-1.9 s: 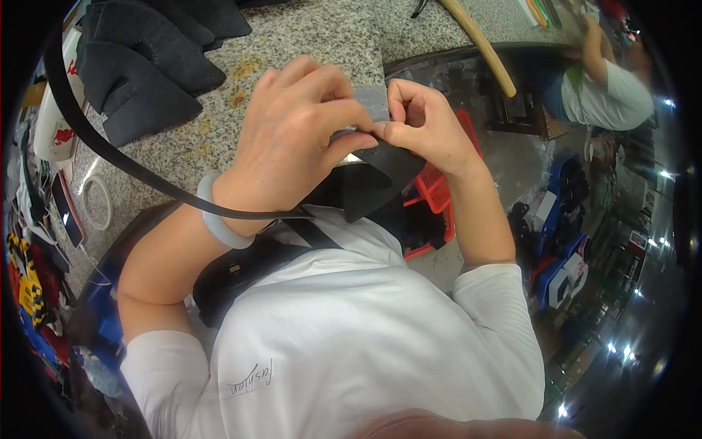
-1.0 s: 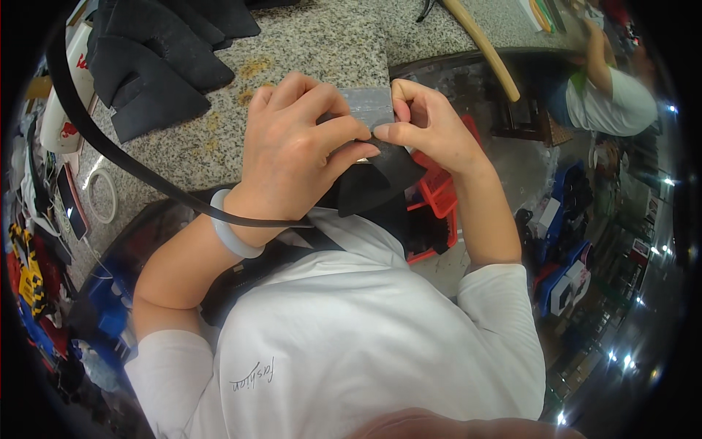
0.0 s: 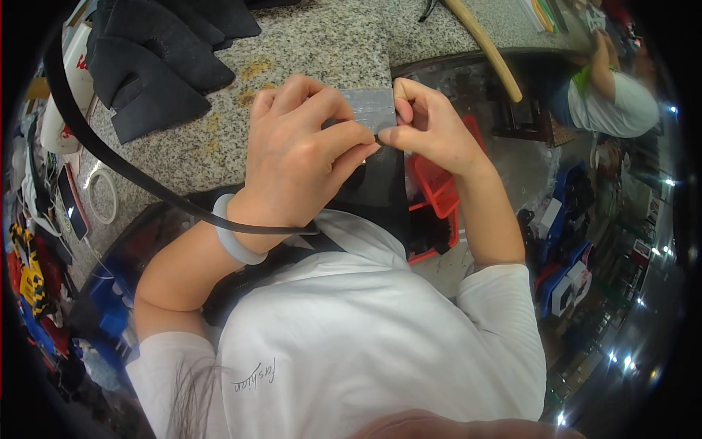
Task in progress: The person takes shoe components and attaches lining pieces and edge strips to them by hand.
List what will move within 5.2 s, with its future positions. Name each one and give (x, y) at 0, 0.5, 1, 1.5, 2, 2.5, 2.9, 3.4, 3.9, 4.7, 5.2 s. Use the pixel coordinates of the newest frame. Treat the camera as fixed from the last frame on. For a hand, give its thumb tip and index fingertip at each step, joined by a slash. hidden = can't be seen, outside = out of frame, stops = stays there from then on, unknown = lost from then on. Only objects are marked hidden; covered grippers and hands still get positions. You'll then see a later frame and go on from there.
large black leather shoe upper with straps: (378, 184) (377, 188) (377, 184) (494, 144) (378, 37) (281, 102) (267, 117) (268, 114) (319, 61) (296, 11) (296, 11)
small U-shaped black leather shoe piece: hidden hidden hidden hidden hidden hidden hidden hidden hidden (144, 53) (309, 104)
left hand: (361, 151)/(363, 140) (369, 155)/(364, 137) (373, 158)/(363, 144) (430, 185)/(430, 82) (300, 24)/outside unknown
right hand: (379, 138)/(409, 119) (382, 135)/(408, 117) (386, 143)/(404, 135) (540, 111)/(533, 107) (474, 14)/(464, 12) (362, 62)/(363, 65) (358, 82)/(363, 84) (361, 85)/(366, 84) (417, 23)/(411, 29) (281, 92)/(293, 19) (314, 133)/(312, 95)

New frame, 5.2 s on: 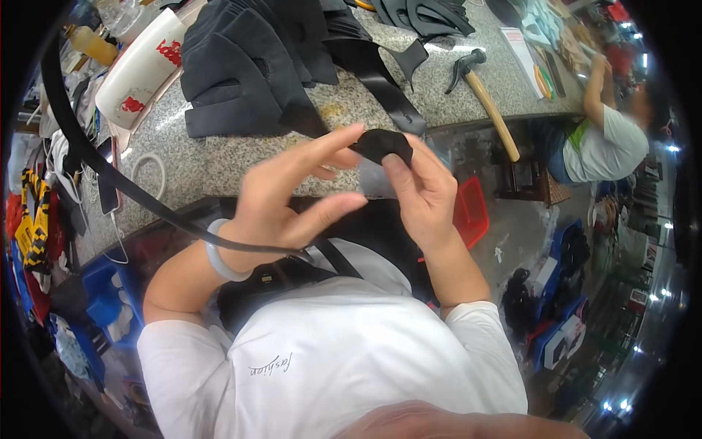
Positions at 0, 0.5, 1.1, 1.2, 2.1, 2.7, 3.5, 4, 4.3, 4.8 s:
small U-shaped black leather shoe piece: (382, 145) (353, 148) (352, 167) (357, 179) (339, 154) (365, 164) (354, 157) (348, 175) (344, 178) (341, 172)
left hand: (355, 205)/(353, 124) (329, 151)/(289, 89) (332, 181)/(332, 161) (332, 192)/(341, 171) (337, 156)/(346, 148) (350, 163)/(347, 144) (339, 155)/(343, 141) (336, 162)/(338, 155) (334, 167)/(335, 161) (335, 170)/(337, 163)
right hand: (374, 167)/(375, 140) (386, 170)/(384, 146) (379, 173)/(398, 169) (372, 173)/(389, 172) (362, 152)/(372, 152) (365, 155)/(373, 146) (356, 157)/(362, 149) (355, 165)/(364, 157) (352, 169)/(359, 162) (353, 168)/(358, 162)

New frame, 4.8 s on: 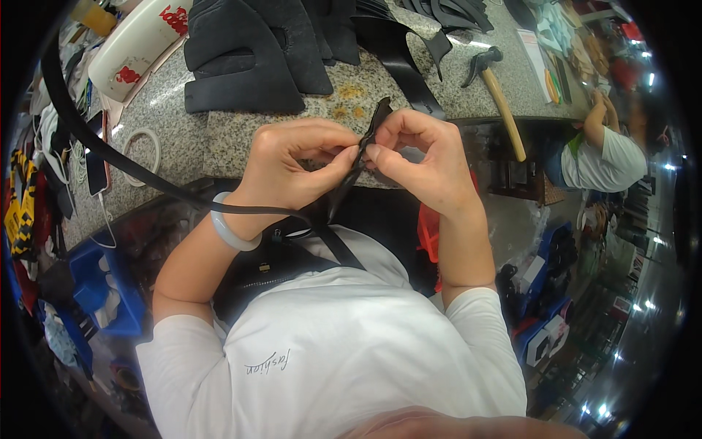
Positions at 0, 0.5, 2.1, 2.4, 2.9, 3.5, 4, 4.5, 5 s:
small U-shaped black leather shoe piece: (360, 157) (360, 165) (352, 164) (358, 159) (355, 167) (355, 156) (352, 158) (366, 143) (369, 137)
left hand: (352, 154)/(355, 147) (347, 153)/(346, 144) (335, 159)/(335, 154) (349, 156)/(347, 146) (342, 157)/(340, 147) (349, 152)/(341, 140) (342, 151)/(341, 142) (347, 144)/(357, 128) (345, 138)/(354, 122)
right hand: (371, 154)/(377, 148) (361, 160)/(374, 151) (358, 160)/(369, 151) (364, 152)/(374, 145) (360, 157)/(370, 152) (364, 150)/(372, 142) (360, 151)/(370, 145) (373, 144)/(382, 136) (374, 139)/(387, 131)

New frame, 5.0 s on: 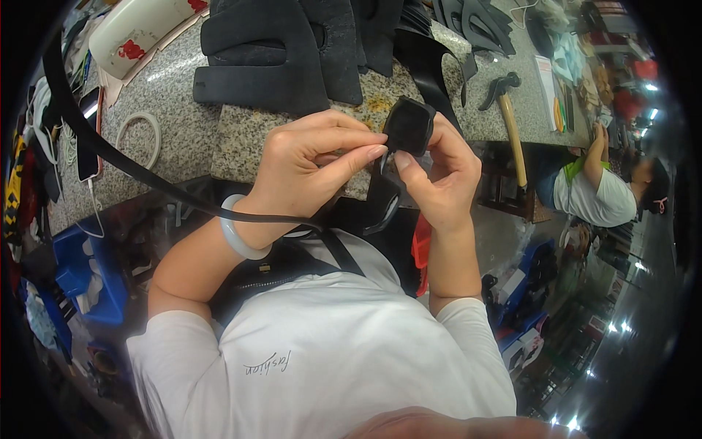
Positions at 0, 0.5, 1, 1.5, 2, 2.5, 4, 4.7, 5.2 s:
small U-shaped black leather shoe piece: (393, 156) (384, 152) (379, 155) (375, 153) (369, 154) (363, 162) (360, 157) (358, 169) (366, 169)
left hand: (369, 154)/(381, 138) (371, 149)/(377, 138) (366, 150)/(374, 140) (363, 148)/(368, 139) (360, 148)/(365, 136) (352, 148)/(355, 139) (350, 147)/(352, 139) (348, 151)/(352, 142) (336, 141)/(358, 124)
right hand: (397, 157)/(411, 152) (396, 154)/(406, 148) (393, 155)/(403, 146) (387, 152)/(399, 145) (381, 151)/(393, 144) (372, 153)/(385, 148) (372, 143)/(382, 138) (381, 147)/(379, 108) (394, 161)/(403, 139)

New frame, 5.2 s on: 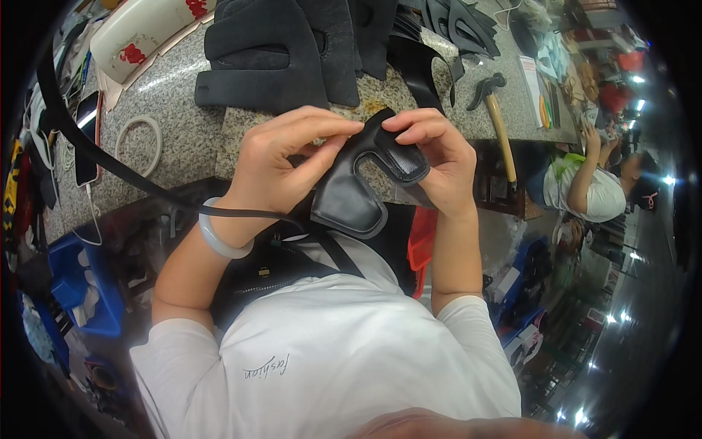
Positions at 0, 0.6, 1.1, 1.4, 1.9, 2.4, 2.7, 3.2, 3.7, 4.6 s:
small U-shaped black leather shoe piece: (364, 167) (364, 175) (355, 146) (356, 147) (372, 151) (372, 161) (376, 159) (388, 186) (396, 148) (389, 151)
hammer with wooden handle: (497, 121) (497, 121) (497, 121) (497, 121) (497, 121) (497, 121) (497, 121) (497, 121) (497, 121) (487, 103)
left hand: (335, 141)/(356, 125) (336, 157)/(353, 134) (342, 158)/(353, 135) (341, 166)/(351, 146) (348, 172)/(360, 151) (345, 174)/(357, 149) (353, 170)/(366, 129) (350, 165)/(379, 157) (365, 172)/(382, 133) (359, 182)/(381, 159)
right hand: (390, 159)/(398, 138) (385, 162)/(395, 139) (385, 172)/(384, 149) (409, 157)/(386, 152) (383, 172)/(381, 164) (379, 173)/(385, 162) (378, 174)/(383, 163) (399, 155)/(409, 148) (390, 167)/(394, 164) (486, 105)/(493, 101)

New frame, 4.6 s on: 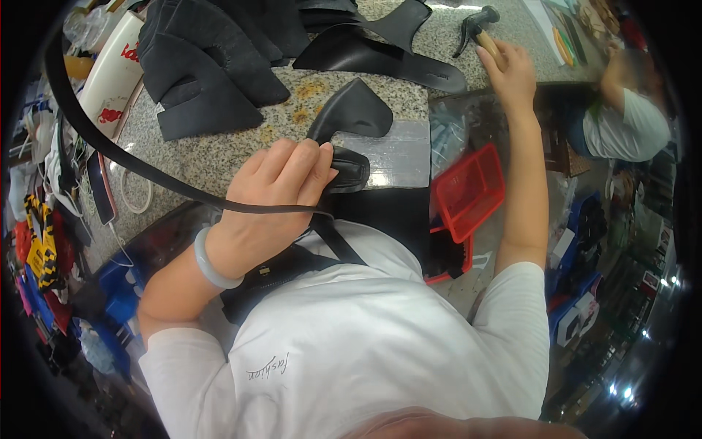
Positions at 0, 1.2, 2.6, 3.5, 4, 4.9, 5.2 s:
small U-shaped black leather shoe piece: (346, 132) (338, 135) (322, 136) (313, 147) (303, 171) (293, 173) (288, 131)
hammer with wooden handle: (489, 46) (421, 148) (506, 67) stops
left hand: (323, 173)/(332, 145) (334, 180)/(326, 159) (294, 169)/(279, 126) (300, 173)/(292, 123) (282, 185)/(271, 159) (270, 208)/(263, 183) (263, 172)/(237, 151)
right hand: (487, 48)/(496, 42) (405, 167)/(382, 134) (355, 128)/(357, 104) (332, 154)/(334, 143) (307, 164)/(298, 134) (351, 166)/(334, 140) (328, 145)/(321, 104)

